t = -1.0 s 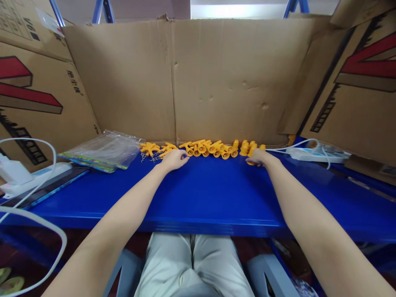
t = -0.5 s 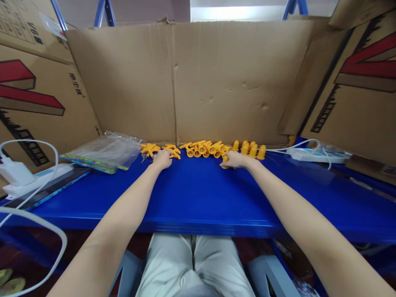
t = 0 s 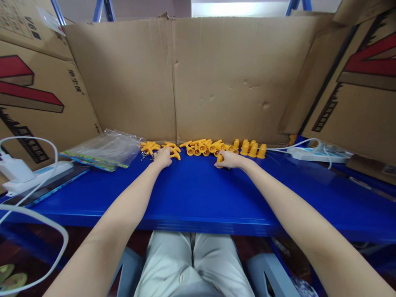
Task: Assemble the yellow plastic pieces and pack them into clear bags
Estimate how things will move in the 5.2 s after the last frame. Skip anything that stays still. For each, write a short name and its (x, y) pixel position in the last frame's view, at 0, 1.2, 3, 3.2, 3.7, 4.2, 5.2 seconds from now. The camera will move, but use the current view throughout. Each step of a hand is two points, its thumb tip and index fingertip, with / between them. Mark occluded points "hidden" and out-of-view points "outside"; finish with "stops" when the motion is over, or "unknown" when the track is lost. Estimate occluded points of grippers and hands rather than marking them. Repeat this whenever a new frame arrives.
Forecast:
yellow T-handle corkscrew: hidden (176, 144) hidden (190, 151) (189, 156) stops
yellow bell-shaped plastic sleeve: (220, 160) (217, 156) (209, 158) (209, 158) (208, 158) stops
right hand: (216, 166)/(218, 161) (212, 161)/(216, 156) (207, 162)/(205, 158) (207, 162)/(205, 158) (207, 162)/(203, 158) (209, 162)/(208, 152) (208, 154)/(210, 163)

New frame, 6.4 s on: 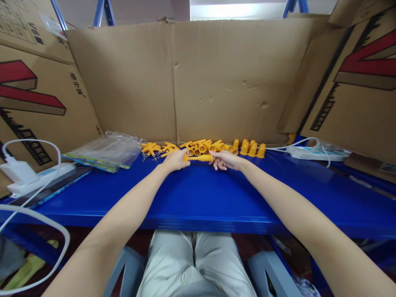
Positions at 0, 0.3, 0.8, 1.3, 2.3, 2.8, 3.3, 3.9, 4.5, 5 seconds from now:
left hand: (188, 162)/(188, 157) (192, 162)/(188, 156) (193, 162)/(188, 156) (194, 161)/(189, 156) (195, 161)/(191, 153) (196, 162)/(191, 156) (196, 161)/(191, 156) (194, 160)/(190, 151) stops
right hand: (209, 151)/(211, 161) (209, 151)/(210, 160) (205, 161)/(204, 153) (206, 160)/(204, 154) (207, 159)/(211, 162) (205, 159)/(207, 158) (205, 158)/(208, 158) (204, 154)/(207, 157) (202, 161)/(203, 158) (202, 160)/(205, 161)

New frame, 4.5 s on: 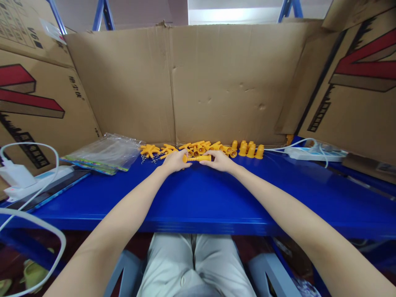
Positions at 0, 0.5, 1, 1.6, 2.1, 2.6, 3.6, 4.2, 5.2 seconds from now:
yellow T-handle corkscrew: (187, 158) (187, 158) (187, 159) (188, 157) (190, 152) (212, 133) (199, 141) stops
yellow bell-shaped plastic sleeve: (205, 158) (206, 158) (205, 160) (206, 159) (208, 151) (225, 137) hidden hidden hidden
left hand: (191, 164)/(187, 158) (191, 163)/(188, 156) (191, 164)/(188, 158) (192, 162)/(188, 156) (195, 161)/(192, 146) (192, 161)/(192, 156) (170, 149)/(166, 143) (114, 151)/(93, 148) (162, 154)/(162, 152)
right hand: (200, 163)/(202, 159) (200, 162)/(203, 163) (205, 154)/(205, 161) (203, 158)/(205, 161) (208, 152)/(208, 152) (221, 134)/(222, 132) (216, 151)/(213, 138) (227, 156)/(223, 148) (230, 157)/(225, 149)

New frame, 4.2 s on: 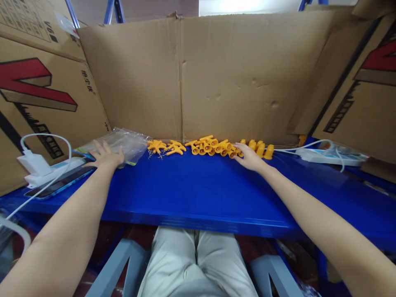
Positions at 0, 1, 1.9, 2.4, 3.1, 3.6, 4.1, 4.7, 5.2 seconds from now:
yellow T-handle corkscrew: hidden (162, 146) (173, 134) (174, 143) (183, 158) (185, 155) (191, 155) stops
yellow bell-shaped plastic sleeve: (243, 143) (243, 143) (243, 143) (243, 143) (243, 143) (245, 125) (223, 161) (222, 157) (216, 156)
left hand: (123, 145)/(104, 142) (168, 150)/(169, 147) (177, 135)/(176, 139) (180, 141)/(175, 139) (185, 162)/(185, 152) (187, 156)/(187, 152) (193, 157)/(193, 153) stops
right hand: (234, 155)/(231, 146) (237, 155)/(233, 148) (260, 143)/(258, 138) (242, 142)/(239, 135) (243, 145)/(243, 142) (247, 126)/(248, 124) (223, 163)/(223, 158) (224, 160)/(221, 156) (217, 160)/(214, 155)

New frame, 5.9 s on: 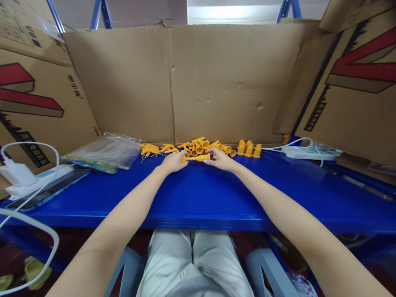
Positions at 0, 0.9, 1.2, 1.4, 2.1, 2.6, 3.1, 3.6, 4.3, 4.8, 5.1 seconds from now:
yellow T-handle corkscrew: (186, 158) (186, 158) (185, 158) (185, 158) (186, 158) (185, 158) (186, 157) (211, 128) (202, 140) stops
yellow bell-shaped plastic sleeve: (203, 158) (203, 158) (203, 158) (203, 158) (202, 158) (203, 157) (204, 157) (225, 128) (215, 144) hidden hidden
right hand: (204, 161)/(204, 154) (205, 152)/(209, 161) (205, 151)/(208, 160) (205, 152)/(209, 160) (204, 154)/(208, 163) (207, 150)/(207, 158) (206, 155)/(206, 157) (221, 130)/(225, 125) (214, 145)/(212, 136) (243, 149)/(240, 148) (244, 148)/(243, 148)

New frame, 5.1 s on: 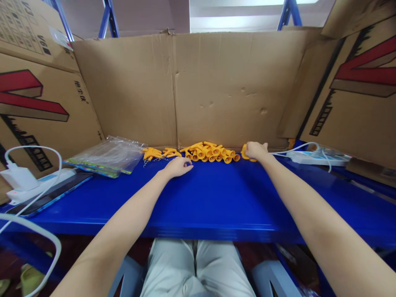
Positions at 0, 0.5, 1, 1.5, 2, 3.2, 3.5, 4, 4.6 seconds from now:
yellow T-handle corkscrew: hidden (151, 153) (150, 157) (161, 140) (185, 157) (189, 163) stops
yellow bell-shaped plastic sleeve: (245, 153) (229, 163) (220, 165) (219, 164) (216, 160) (211, 163) stops
left hand: (192, 166)/(191, 166) (157, 161)/(158, 153) (154, 161)/(155, 156) (165, 143)/(164, 138) (188, 158)/(188, 155) (193, 165)/(192, 163) (192, 165)/(192, 160) (190, 165)/(190, 162) (189, 166)/(189, 162)
right hand: (248, 152)/(247, 152) (231, 159)/(230, 160) (217, 168)/(218, 162) (215, 168)/(217, 164) (216, 163)/(216, 159) (209, 166)/(205, 162) (208, 165)/(205, 158) (209, 158)/(213, 167) (208, 161)/(211, 163)

